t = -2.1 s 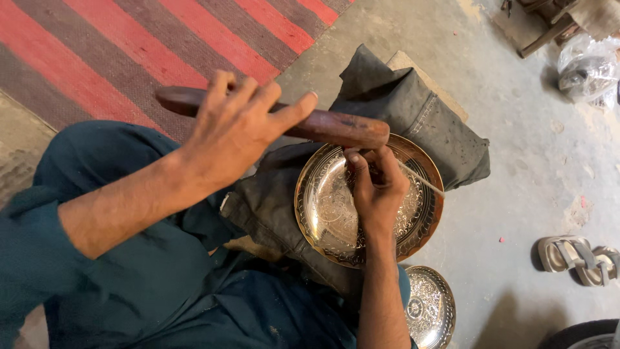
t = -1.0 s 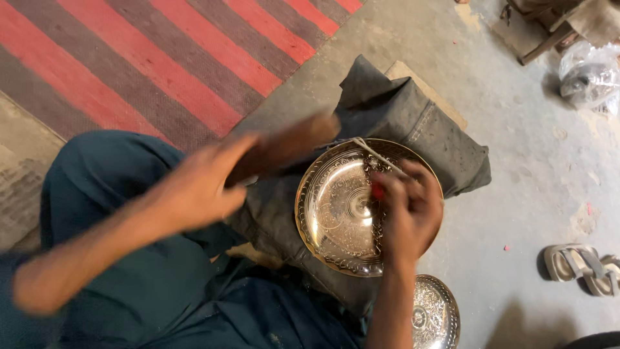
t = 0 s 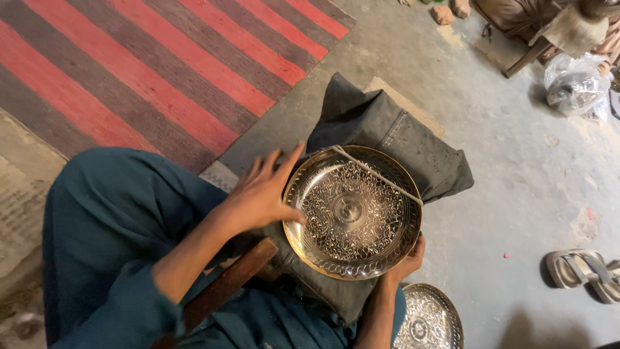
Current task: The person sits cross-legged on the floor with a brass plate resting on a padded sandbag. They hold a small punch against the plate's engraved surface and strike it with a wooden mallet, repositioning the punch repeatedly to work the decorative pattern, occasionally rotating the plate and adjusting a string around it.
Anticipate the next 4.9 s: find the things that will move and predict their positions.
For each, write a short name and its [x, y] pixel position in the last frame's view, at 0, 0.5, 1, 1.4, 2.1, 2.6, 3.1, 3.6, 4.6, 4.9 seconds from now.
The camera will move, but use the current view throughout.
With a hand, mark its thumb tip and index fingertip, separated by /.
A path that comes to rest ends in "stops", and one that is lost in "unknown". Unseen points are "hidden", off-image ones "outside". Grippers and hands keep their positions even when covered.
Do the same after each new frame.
left hand: [301, 223]/[298, 145] [283, 224]/[274, 214] [286, 225]/[275, 216] [286, 208]/[276, 202] [278, 221]/[276, 208] [290, 182]/[286, 180] [289, 188]/[286, 181] [284, 213]/[282, 203] [303, 169]/[309, 158] [312, 166]/[317, 156]
right hand: [400, 225]/[413, 219] [392, 223]/[410, 215] [391, 221]/[404, 213] [394, 222]/[404, 212] [393, 223]/[404, 211] [387, 220]/[393, 210] [387, 222]/[397, 210] [388, 222]/[409, 207] [383, 222]/[399, 206] [388, 224]/[402, 210]

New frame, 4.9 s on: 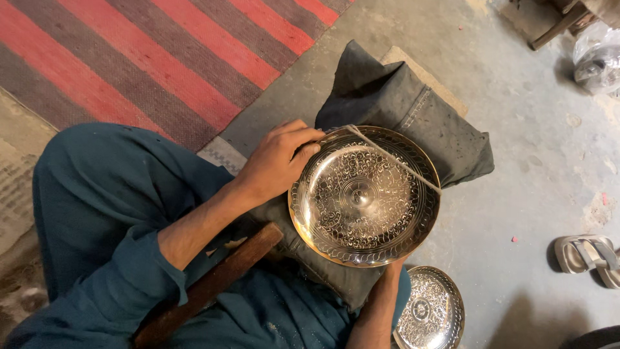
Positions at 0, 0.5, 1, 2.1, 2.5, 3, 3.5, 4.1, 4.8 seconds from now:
dark wooden mallet stick: [211, 285] [217, 281] [224, 231] [259, 152] [258, 152] [246, 156] [245, 151] [247, 151] [252, 146]
small metal punch: hidden [448, 215] [343, 159] [343, 157] [343, 158] [342, 163] stops
left hand: [320, 146]/[326, 135] [236, 298]/[237, 252] [233, 258]/[231, 209] [248, 155]/[279, 122] [248, 151]/[280, 124] [247, 153]/[273, 116] [244, 149]/[275, 116] [249, 148]/[278, 120] [251, 152]/[274, 117]
right hand: [395, 206]/[411, 192] [440, 220]/[454, 209] [337, 168]/[339, 149] [335, 167]/[340, 148] [334, 166]/[338, 147] [334, 167]/[338, 152] [335, 169]/[337, 158] [333, 169]/[335, 156] [333, 169]/[334, 154]

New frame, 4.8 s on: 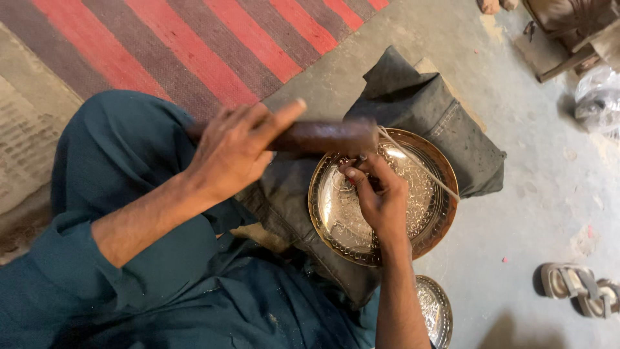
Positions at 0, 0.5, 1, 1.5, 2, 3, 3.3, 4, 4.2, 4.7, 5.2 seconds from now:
dark wooden mallet stick: [281, 135] [276, 139] [269, 135] [270, 133] [284, 128] [277, 122] [285, 121] [278, 126] [282, 122] [294, 114] [274, 128]
small metal punch: [355, 164] [354, 165] [355, 162] [363, 155] stops
left hand: [271, 141]/[303, 109] [270, 150]/[300, 107] [263, 133]/[305, 108] [261, 162]/[279, 106] [270, 141]/[306, 99] [272, 127]/[313, 96] [276, 131]/[309, 94] [271, 133]/[309, 97] [270, 129]/[308, 96] [274, 136]/[305, 94] [262, 132]/[307, 102]
right hand: [349, 169]/[351, 154] [350, 170]/[353, 153] [349, 167]/[351, 152] [355, 162]/[359, 146] [351, 165]/[354, 151] [352, 159]/[360, 144] stops

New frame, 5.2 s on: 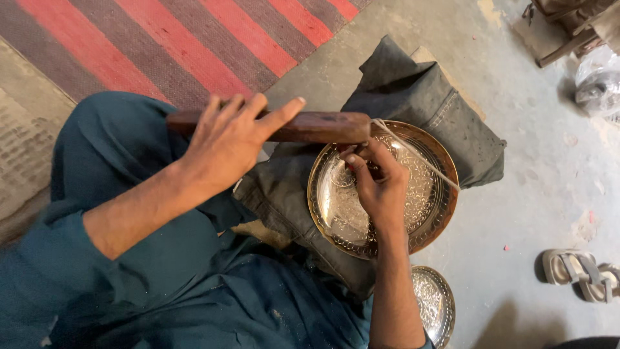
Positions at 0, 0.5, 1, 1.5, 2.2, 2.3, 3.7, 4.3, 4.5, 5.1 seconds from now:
dark wooden mallet stick: [269, 125] [215, 232] [218, 255] [218, 255] [243, 211] [254, 201] [269, 156] [272, 152] stops
small metal punch: [358, 150] [448, 211] [440, 229] [415, 234] [336, 188] stops
left hand: [259, 128]/[303, 96] [219, 255]/[226, 204] [308, 187]/[299, 177] [316, 157]/[316, 141] [234, 241]/[245, 195] [239, 227]/[255, 182] [247, 178]/[287, 129] [259, 159]/[298, 129] stops
right hand: [352, 157]/[356, 137] [441, 212]/[452, 199] [434, 230]/[444, 219] [407, 232]/[414, 218] [330, 198]/[335, 180] [329, 198]/[335, 180] [330, 196]/[339, 177] stops

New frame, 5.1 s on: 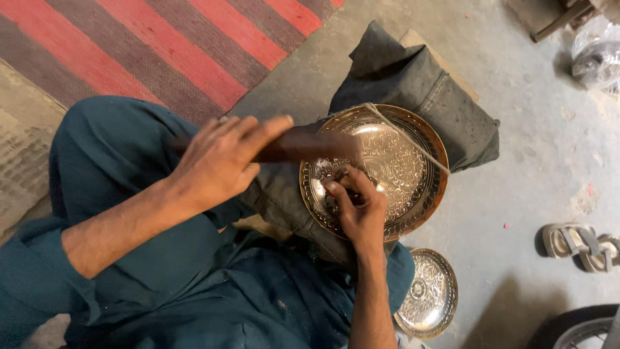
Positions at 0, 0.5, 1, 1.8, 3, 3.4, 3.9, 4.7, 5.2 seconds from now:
dark wooden mallet stick: [265, 146] [256, 151] [262, 142] [268, 149] [273, 145] [271, 142] [282, 142] [282, 144] [263, 136]
small metal punch: [337, 176] [337, 180] [336, 178] [348, 183] stops
left hand: [253, 154]/[288, 122] [256, 161]/[288, 123] [253, 151]/[288, 120] [256, 166]/[295, 123] [258, 156]/[304, 121] [266, 143]/[312, 124] [270, 152]/[309, 118] [270, 151]/[310, 118] [262, 135]/[305, 118]
right hand: [331, 184]/[336, 170] [331, 185]/[335, 172] [330, 185]/[336, 167] [338, 189]/[349, 176] [338, 189]/[351, 174] [338, 188]/[347, 180] [341, 188]/[349, 176] stops

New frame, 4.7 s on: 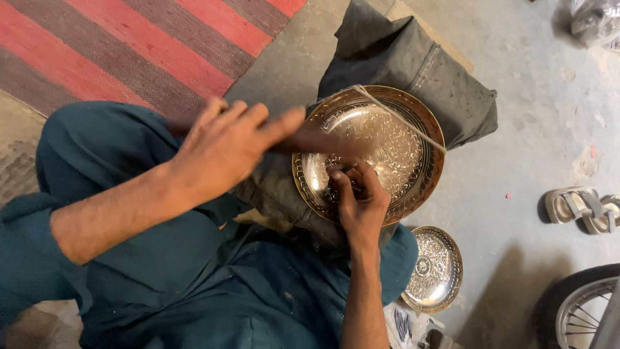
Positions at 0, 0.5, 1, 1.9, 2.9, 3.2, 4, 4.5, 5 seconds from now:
dark wooden mallet stick: [270, 137] [251, 130] [266, 137] [269, 137] [272, 130] [280, 132] [280, 129] [258, 128] [222, 247]
small metal punch: [346, 169] [346, 169] [349, 171] [349, 168] [349, 171] [352, 170] [349, 169] [349, 170] [446, 205]
left hand: [261, 144]/[298, 106] [251, 128]/[293, 106] [254, 154]/[291, 108] [254, 155]/[294, 107] [263, 131]/[307, 107] [267, 138]/[306, 107] [264, 137]/[304, 103] [250, 128]/[296, 110] [243, 257]/[242, 204]
right hand: [337, 174]/[344, 159] [339, 174]/[348, 159] [340, 176]/[349, 160] [341, 174]/[351, 160] [342, 172]/[349, 162] [343, 174]/[347, 166] [342, 174]/[349, 163] [342, 174]/[350, 159] [442, 205]/[450, 199]

